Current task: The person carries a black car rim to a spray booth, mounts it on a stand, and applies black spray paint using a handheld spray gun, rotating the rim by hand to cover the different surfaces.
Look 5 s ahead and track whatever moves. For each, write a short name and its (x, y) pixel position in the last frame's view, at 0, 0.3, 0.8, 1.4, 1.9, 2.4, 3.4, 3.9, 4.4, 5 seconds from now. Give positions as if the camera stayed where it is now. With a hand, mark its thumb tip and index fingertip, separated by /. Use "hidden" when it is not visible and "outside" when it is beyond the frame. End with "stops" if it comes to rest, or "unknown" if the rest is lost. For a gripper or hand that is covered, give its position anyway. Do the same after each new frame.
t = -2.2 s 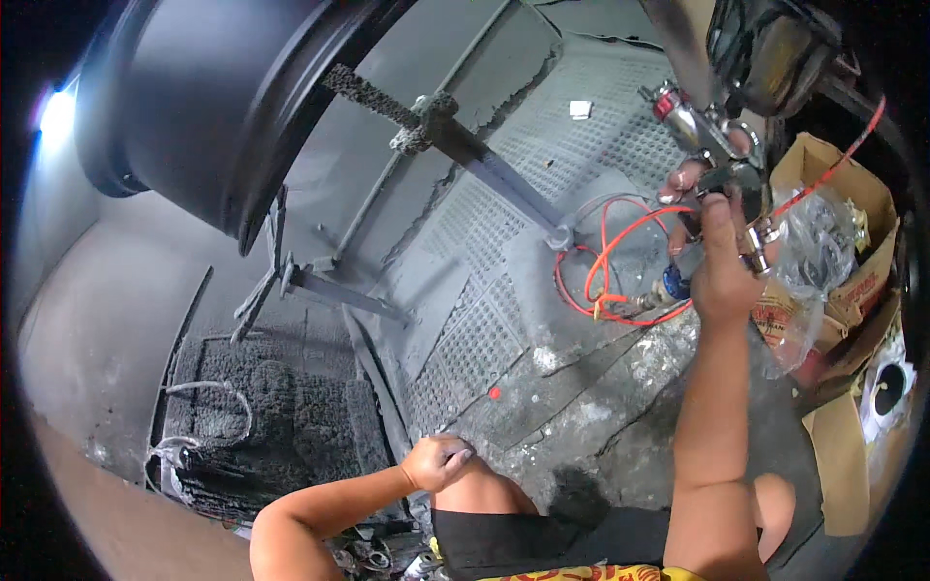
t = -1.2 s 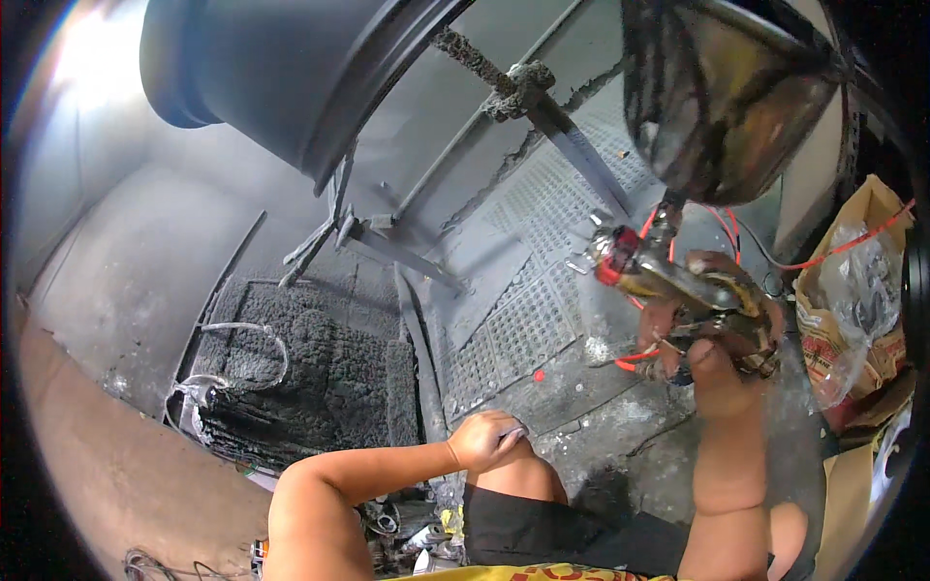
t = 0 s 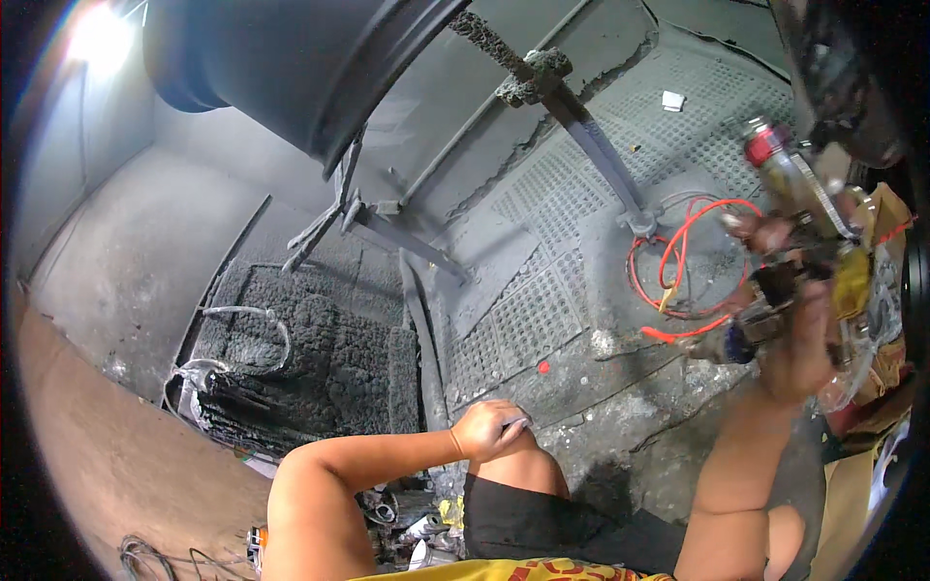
metal spray gun with paint cup: (811, 196) (859, 201) (767, 277) hidden hidden (847, 135) (882, 165) (879, 220) (698, 272) (578, 283)
black car rim: (291, 51) (291, 51) (291, 51) outside outside (296, 78) stops
left hand: (521, 427)/(520, 424) (512, 425)/(510, 422) (481, 389)/(482, 385) (301, 180)/(285, 128) (301, 140)/(284, 74) (508, 438)/(528, 356) (516, 504)/(533, 486) (525, 503)/(548, 485) (526, 501)/(545, 483) (528, 495)/(548, 475)
right hand: (809, 290)/(803, 223) (863, 283)/(864, 207) (767, 468)/(762, 277) unknown

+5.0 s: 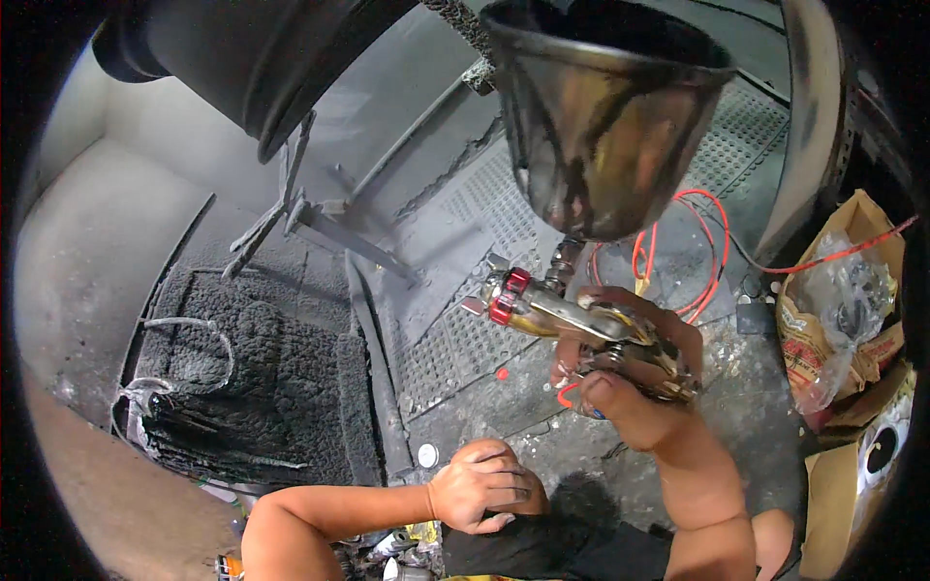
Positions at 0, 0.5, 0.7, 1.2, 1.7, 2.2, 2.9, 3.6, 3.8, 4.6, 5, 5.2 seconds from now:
metal spray gun with paint cup: (581, 298) (615, 247) (652, 225) (778, 177) (832, 200) (826, 215) (865, 210) (874, 201) (880, 203) (877, 198) (848, 230) (871, 216)
black car rim: (240, 51) (240, 51) (240, 51) (240, 51) (240, 51) outside outside outside outside outside outside outside
left hand: (507, 518)/(528, 496) (512, 517)/(533, 496) (510, 513)/(530, 492) (488, 452)/(494, 420) unknown
right hand: (572, 385)/(565, 301) (606, 314)/(608, 242) (647, 276)/(645, 218) (763, 230)/(773, 176) (822, 262)/(822, 208) (839, 305)/(812, 230) (870, 274)/(861, 207) (866, 242)/(868, 198) (871, 241)/(872, 193) (873, 247)/(869, 190) (867, 307)/(849, 218) (877, 293)/(854, 200)

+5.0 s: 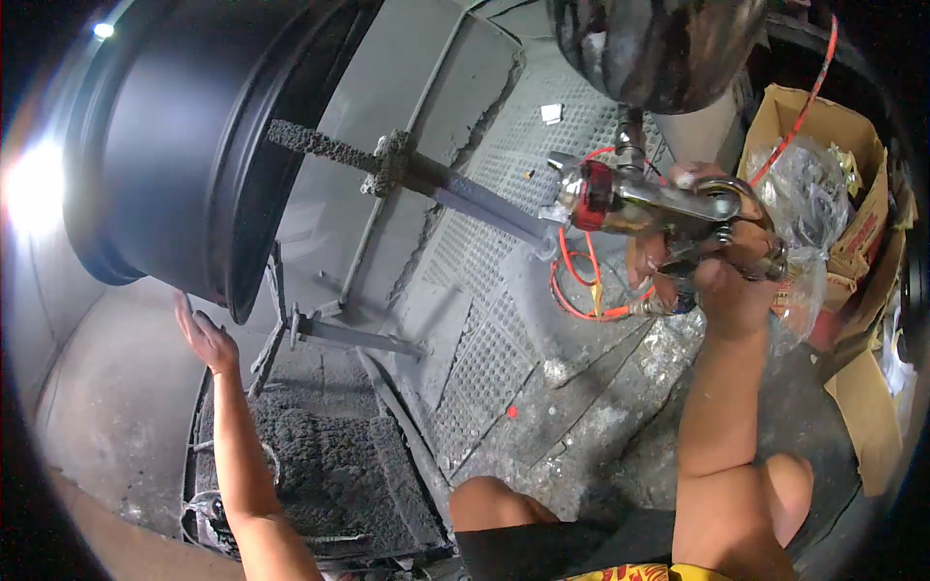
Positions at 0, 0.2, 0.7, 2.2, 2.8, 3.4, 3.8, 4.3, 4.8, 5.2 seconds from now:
metal spray gun with paint cup: (654, 189) (675, 153) (715, 104) hidden hidden outside hidden hidden outside outside
left hand: (194, 313)/(180, 289) (222, 340)/(216, 319) (491, 519)/(498, 493) outside unknown
right hand: (703, 260)/(671, 166) (707, 239)/(661, 145) (713, 165)/(705, 116) unknown

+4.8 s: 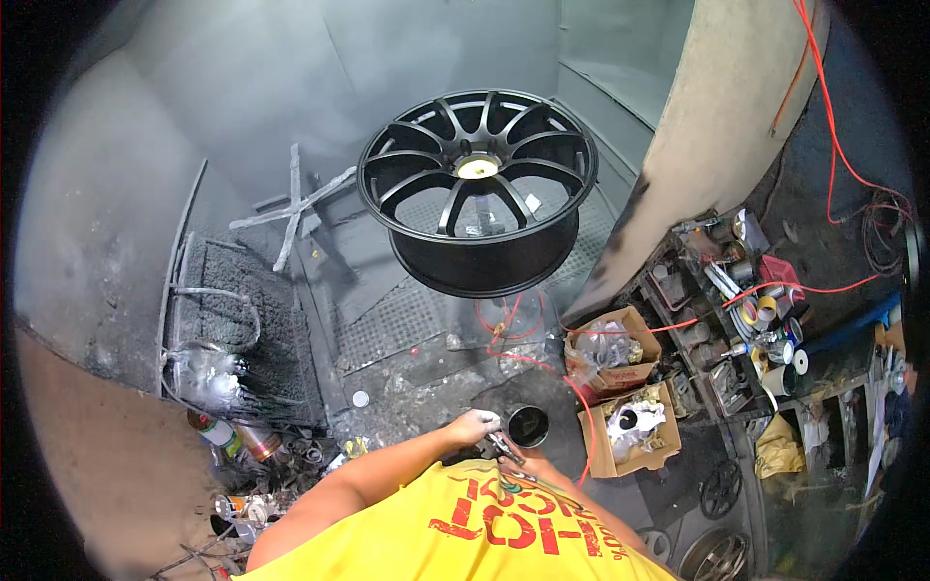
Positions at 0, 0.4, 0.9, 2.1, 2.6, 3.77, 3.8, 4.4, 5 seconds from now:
metal spray gun with paint cup: (513, 439) (513, 440) (509, 411) (471, 142) (480, 151) (451, 143) (452, 142) (444, 148) (439, 150)
left hand: (501, 423)/(498, 434) (497, 424)/(492, 434) (483, 382)/(489, 385) (438, 338)/(447, 345) (405, 318)/(403, 321) (409, 347)/(406, 350) (410, 347)/(406, 350) (406, 357)/(402, 359) (406, 354)/(403, 357)
right hand: (498, 464)/(496, 437) (498, 464)/(497, 444) (501, 441)/(498, 407) (454, 154)/(473, 159) (465, 153)/(484, 171) (429, 153)/(457, 163) (430, 152)/(458, 162) (421, 156)/(450, 169) (418, 155)/(447, 168)

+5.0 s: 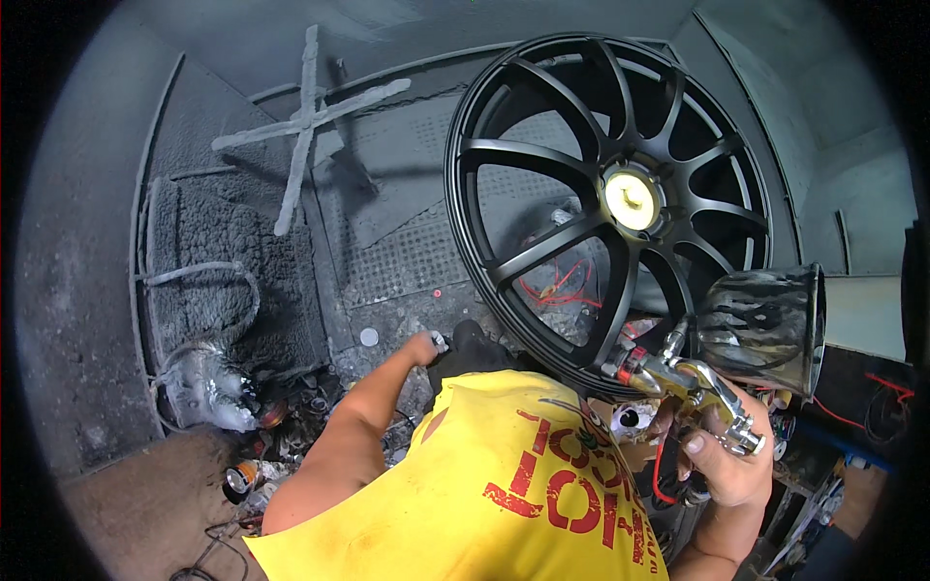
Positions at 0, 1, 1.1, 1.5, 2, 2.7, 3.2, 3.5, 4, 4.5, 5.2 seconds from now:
metal spray gun with paint cup: (700, 367) (752, 298) (761, 294) (767, 270) (759, 252) (733, 260) (712, 313) (748, 295) (768, 267) (739, 302) (744, 304)
left hand: (446, 349)/(440, 348) (444, 349)/(440, 349) (444, 349)/(439, 348) (442, 299)/(443, 294) (461, 277)/(467, 257) (477, 301)/(478, 283) (497, 335)/(498, 318) (487, 324)/(487, 299) (489, 318)/(490, 289) (495, 340)/(502, 317) (491, 334)/(496, 307)
right hand: (688, 446)/(679, 367) (744, 344)/(730, 316) (746, 335)/(733, 316) (749, 306)/(737, 301) (740, 292)/(729, 277) (711, 336)/(700, 264) (699, 387)/(687, 307) (725, 359)/(720, 300) (746, 307)/(735, 299) (725, 378)/(712, 297) (726, 365)/(719, 305)

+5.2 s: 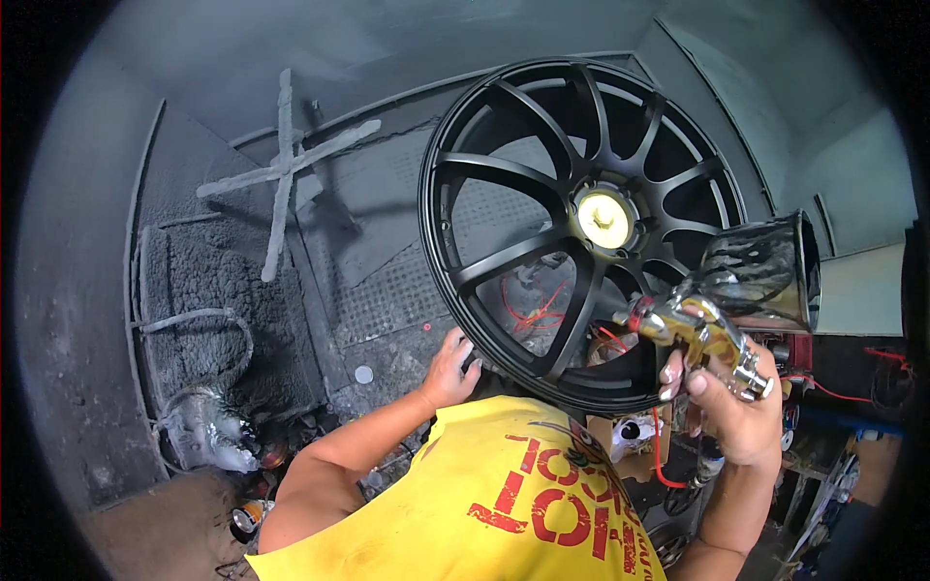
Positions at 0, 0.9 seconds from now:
metal spray gun with paint cup: (708, 315) (711, 293)
right hand: (691, 378)/(683, 319) (700, 363)/(688, 288)

